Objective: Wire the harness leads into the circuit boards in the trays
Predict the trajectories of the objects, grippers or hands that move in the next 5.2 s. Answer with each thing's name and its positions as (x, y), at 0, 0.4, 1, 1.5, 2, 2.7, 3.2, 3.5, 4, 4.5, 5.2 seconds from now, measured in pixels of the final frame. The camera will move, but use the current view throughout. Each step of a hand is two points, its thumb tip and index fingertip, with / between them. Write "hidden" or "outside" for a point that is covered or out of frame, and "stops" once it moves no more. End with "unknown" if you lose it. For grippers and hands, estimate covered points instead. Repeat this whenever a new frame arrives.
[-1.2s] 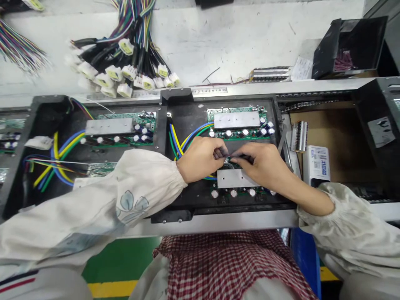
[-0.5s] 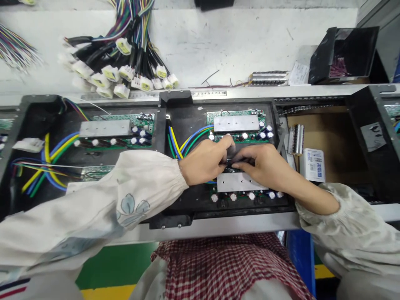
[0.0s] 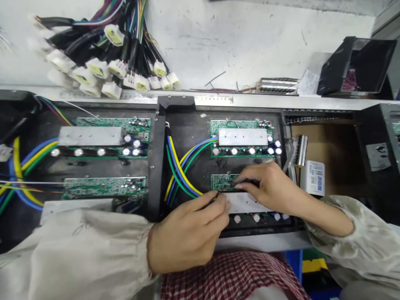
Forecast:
wire harness with white connector: hidden hidden hidden hidden hidden (127, 0) hidden (144, 25) (116, 34) (138, 54) (152, 58)
dark tweezers: (246, 182) (246, 184) (281, 174) (287, 200) (283, 161) (283, 135) (328, 58) (223, 124) (226, 118) (225, 118) (220, 117)
flat metal clamp strip: (294, 173) (294, 173) (276, 178) (268, 194) (271, 197) stops
flat metal clamp strip: (290, 155) (290, 155) (290, 155) (290, 155) (290, 155) (271, 137) (288, 149) hidden hidden hidden hidden
left hand: (217, 224)/(229, 214) (216, 225)/(228, 217) (242, 201)/(249, 148) (241, 200)/(250, 145) (247, 200)/(252, 153) (135, 0)/(140, 2) unknown
right hand: (239, 183)/(235, 186) (241, 182)/(236, 187) (277, 178)/(282, 175) (284, 202)/(274, 196) (270, 164)/(276, 167) (261, 136)/(260, 139) (263, 87)/(255, 99) (186, 133)/(201, 146) (215, 120)/(218, 120) (210, 121)/(214, 121) (208, 119)/(208, 118)

